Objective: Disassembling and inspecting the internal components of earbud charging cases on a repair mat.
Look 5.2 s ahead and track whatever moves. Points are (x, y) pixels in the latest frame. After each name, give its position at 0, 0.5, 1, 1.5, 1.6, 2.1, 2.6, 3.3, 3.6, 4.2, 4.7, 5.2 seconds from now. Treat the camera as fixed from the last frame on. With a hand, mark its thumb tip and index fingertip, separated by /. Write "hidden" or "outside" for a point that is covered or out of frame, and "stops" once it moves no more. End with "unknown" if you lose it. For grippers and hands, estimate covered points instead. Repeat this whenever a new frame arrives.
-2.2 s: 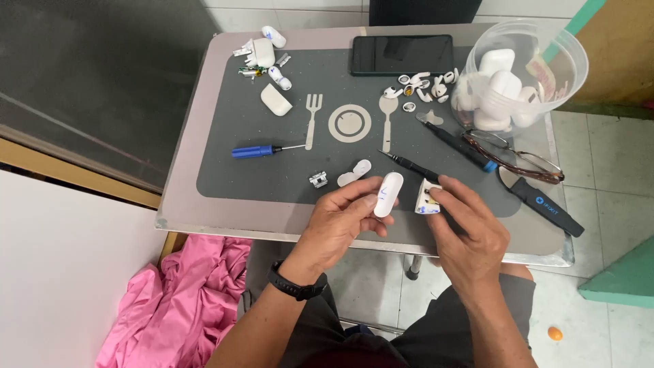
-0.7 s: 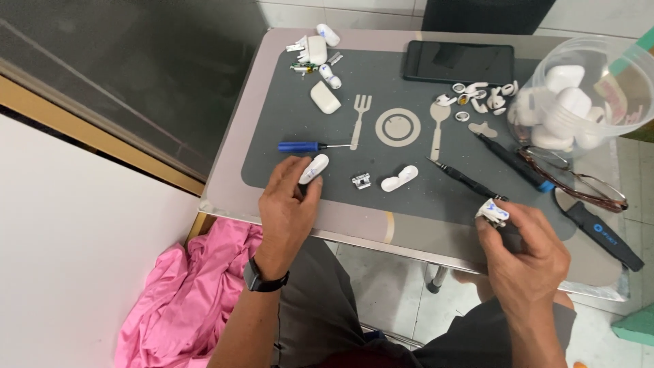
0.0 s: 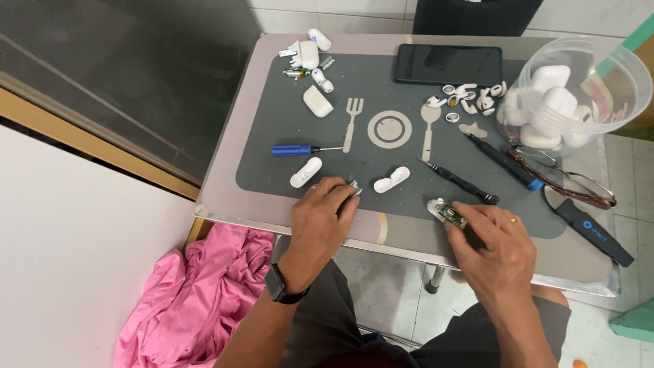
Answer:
white oval case lid with blue marking: (306, 172) (306, 172) (312, 177) (431, 250) (425, 242) (407, 206) (401, 203) (405, 198) (404, 198) (407, 208) (408, 208) (400, 212)
small metal hinge: (354, 188) (347, 202) (346, 203) (346, 203) (346, 203) (363, 199) (388, 198) (399, 198) (400, 201) (404, 212) (407, 213) (395, 209)
left hand: (352, 194)/(354, 189) (342, 209)/(347, 206) (312, 192)/(308, 181) (375, 235)/(374, 218) (357, 212)/(348, 193) (366, 213)/(368, 203) (381, 202)/(390, 186) (396, 203)/(396, 188) (398, 205)/(400, 191) (408, 226)/(403, 201) (412, 222)/(408, 208) (387, 213)/(397, 205)
right hand: (453, 216)/(458, 204) (483, 216)/(485, 218) (466, 258)/(469, 248) (442, 255)/(425, 241) (436, 241)/(420, 228) (417, 202)/(403, 185) (408, 208)/(402, 181) (409, 210)/(408, 177) (405, 214)/(407, 176) (401, 216)/(399, 188) (406, 220)/(405, 194) (396, 220)/(402, 195)

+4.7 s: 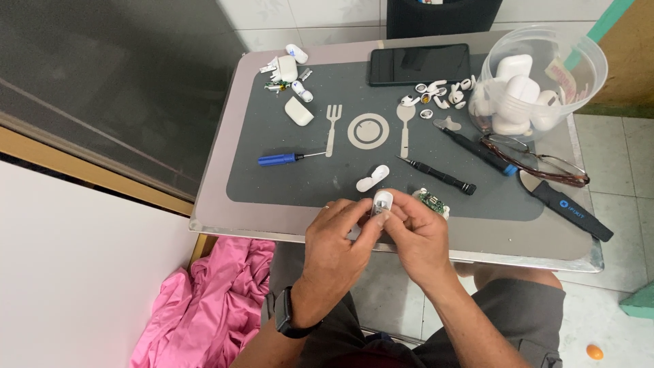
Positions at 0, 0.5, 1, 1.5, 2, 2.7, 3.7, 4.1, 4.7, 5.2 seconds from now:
white oval case lid with blue marking: (382, 203) (375, 208) (373, 208) (502, 218) (358, 195) (369, 197) (361, 206) (359, 210) (354, 208) (357, 216)
small metal hinge: (379, 208) (371, 206) (368, 206) (358, 199) (347, 191) (358, 191) (361, 201) (358, 205) (352, 205) (355, 213)
white double-cupped lid liner: (372, 178) (372, 178) (372, 178) (374, 178) (361, 193) (370, 197) (362, 207) (360, 211) hidden hidden
left hand: (384, 216)/(379, 202) (361, 210)/(371, 201) (367, 214)/(368, 207) (371, 192)/(368, 171) (347, 216)/(346, 212) (357, 218)/(355, 212) (358, 217)/(356, 199) (365, 215)/(363, 202) (362, 212)/(360, 195) (365, 218)/(371, 213)
right hand: (384, 216)/(381, 191) (373, 217)/(377, 192) (372, 218)/(374, 193) (494, 219)/(507, 198) (356, 216)/(365, 177) (367, 195)/(369, 175) (367, 208)/(364, 194) (370, 207)/(362, 200) (376, 208)/(359, 190) (376, 210)/(362, 202)

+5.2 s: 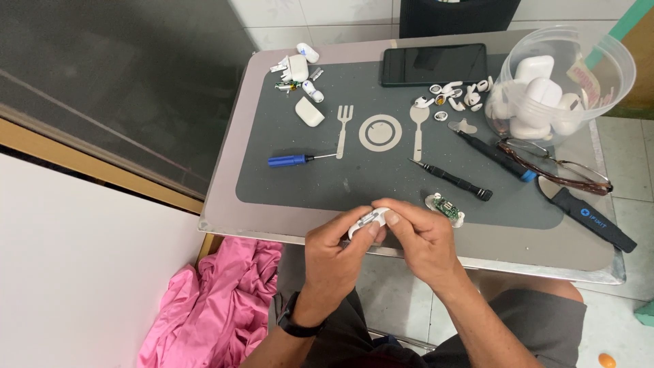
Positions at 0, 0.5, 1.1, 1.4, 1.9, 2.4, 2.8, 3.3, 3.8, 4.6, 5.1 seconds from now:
white oval case lid with blue marking: (369, 221) (375, 213) (374, 216) (376, 219) (373, 226) (374, 214) (364, 188) (351, 182) stops
white case insert with green circuit board: (446, 210) (446, 210) (446, 210) (446, 210) (446, 210) (446, 210) (446, 210) (446, 210) (437, 211) (461, 200) (483, 203)
small metal hinge: (367, 218) (375, 209) (371, 213) (371, 215) hidden hidden hidden (347, 179) stops
hollow white charging case shell: (309, 111) (309, 111) (309, 111) (309, 111) (309, 111) (309, 111) (309, 111) (309, 111) (292, 113) (395, 193) (393, 199)
left hand: (377, 224)/(383, 218) (374, 227)/(369, 200) (362, 222)/(365, 204) (361, 222)/(366, 208) (361, 224)/(355, 248) (365, 212)/(351, 237) (359, 190)/(353, 187) (311, 154)/(310, 151) (300, 122)/(289, 100) (387, 197)/(390, 165) (382, 201)/(389, 167)
right hand: (388, 215)/(373, 207) (388, 209)/(376, 197) (373, 224)/(373, 199) (373, 223)/(371, 208) (377, 219)/(371, 231) (389, 213)/(378, 199) (441, 307)/(432, 317) (450, 233)/(464, 205) (442, 226)/(450, 205) (474, 208)/(474, 185) (499, 205)/(488, 182)

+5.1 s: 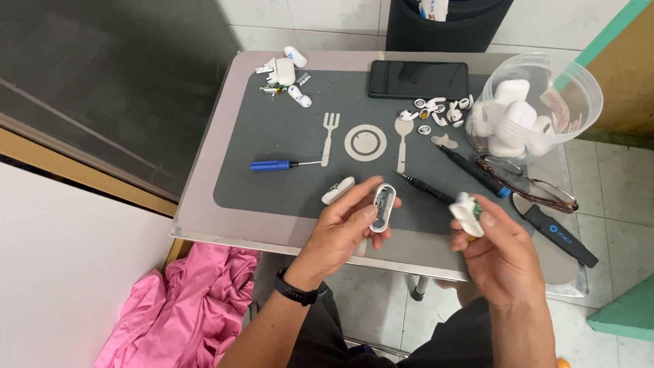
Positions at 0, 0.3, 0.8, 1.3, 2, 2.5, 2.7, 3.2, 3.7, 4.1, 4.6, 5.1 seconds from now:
white case insert with green circuit board: (467, 215) (474, 215) (459, 211) (478, 208) (498, 210) (494, 212) (489, 208) (480, 208) (476, 209) (475, 210) (471, 208) (480, 207)
hollow white charging case shell: (382, 208) (382, 207) (381, 210) (382, 212) (424, 222) (407, 208) stops
white peanut-shaped liner with blue mark: (299, 96) (299, 96) (299, 96) (299, 96) (299, 96) (299, 96) (299, 96) (303, 120) (304, 130) (313, 144) (289, 123) (276, 122)
left hand: (372, 209)/(379, 176) (374, 211)/(380, 177) (378, 220)/(378, 182) (380, 220)/(379, 184) (414, 233)/(425, 212) (406, 228)/(395, 194) (315, 124)/(316, 132) (295, 129)/(300, 119) (295, 135)/(294, 112) (301, 149)/(307, 129) (281, 131)/(283, 117) (353, 196)/(350, 187)
right hand: (483, 217)/(472, 194) (486, 223)/(482, 198) (462, 230)/(469, 204) (499, 220)/(487, 190) (506, 226)/(497, 204) (503, 228)/(512, 208) (500, 220)/(489, 204) (486, 223)/(481, 194) (483, 224)/(485, 194) (483, 226)/(484, 196) (473, 223)/(477, 196) (497, 222)/(492, 191)

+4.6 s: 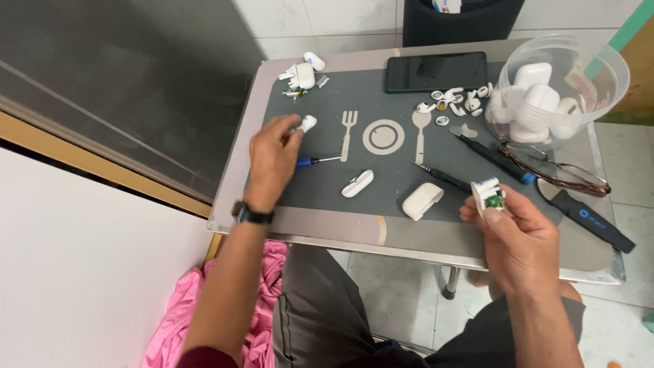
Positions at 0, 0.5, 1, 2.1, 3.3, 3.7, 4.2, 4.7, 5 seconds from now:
white oval case lid with blue marking: (358, 183) (363, 185) (372, 193) (368, 192) (365, 187) stops
white case insert with green circuit board: (487, 197) (498, 196) (511, 195) (502, 198) (468, 202) (469, 200) (490, 197) (496, 202) (496, 195)
hollow white charging case shell: (422, 200) (422, 200) (422, 200) (422, 200) (429, 185) (424, 181) (428, 197) stops
white peanut-shaped liner with blue mark: (306, 125) (292, 124) stops
left hand: (298, 132)/(300, 119) (368, 190)/(364, 181) (369, 196)/(373, 187) (369, 199)/(367, 174) (415, 190)/(418, 172) (407, 184)/(412, 169) (396, 220)/(399, 205) (367, 195)/(373, 190) (367, 196)/(363, 170)
right hand: (488, 212)/(493, 185) (514, 210)/(509, 179) (531, 205)/(520, 182) (516, 211)/(517, 181) (468, 219)/(482, 191) (462, 213)/(480, 191) (493, 206)/(499, 191) (497, 211)/(504, 200) (492, 205)/(496, 194)

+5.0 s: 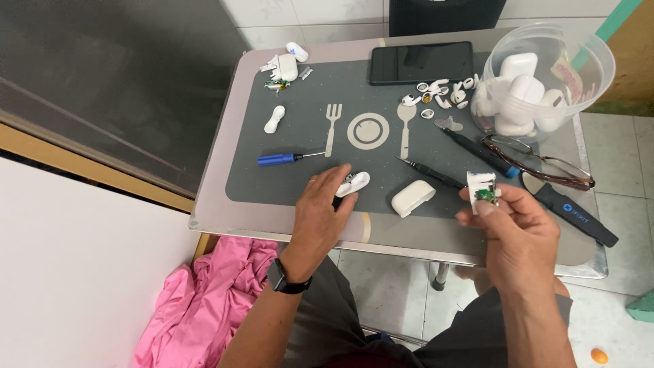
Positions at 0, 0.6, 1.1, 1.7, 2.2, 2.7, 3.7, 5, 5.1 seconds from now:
white oval case lid with blue marking: (353, 184) (386, 176) (434, 185) (445, 191) (448, 197) (453, 200) (406, 187) (326, 173) (331, 174)
white case insert with green circuit board: (482, 192) (470, 187) (463, 183) (467, 189) (468, 194) (475, 195) (425, 196) (340, 175) (345, 177)
small metal hinge: (348, 179) (395, 184) (447, 189) (459, 194) hidden hidden hidden hidden hidden
hollow white charging case shell: (413, 197) (413, 197) (413, 197) (413, 197) (413, 197) (413, 197) hidden (375, 194) (376, 193)
left hand: (352, 194)/(348, 167) (395, 193)/(392, 173) (442, 203)/(441, 182) (458, 200)/(453, 195) (464, 205)/(451, 212) (466, 203)/(454, 217) (421, 204)/(420, 180) (334, 191)/(317, 155) (338, 193)/(320, 157)
right hand: (478, 203)/(481, 192) (469, 201)/(475, 181) (457, 195)/(465, 176) (460, 208)/(470, 191) (461, 212)/(476, 194) (469, 210)/(480, 196) (453, 219)/(463, 192) (377, 206)/(377, 191) (378, 206)/(380, 187)

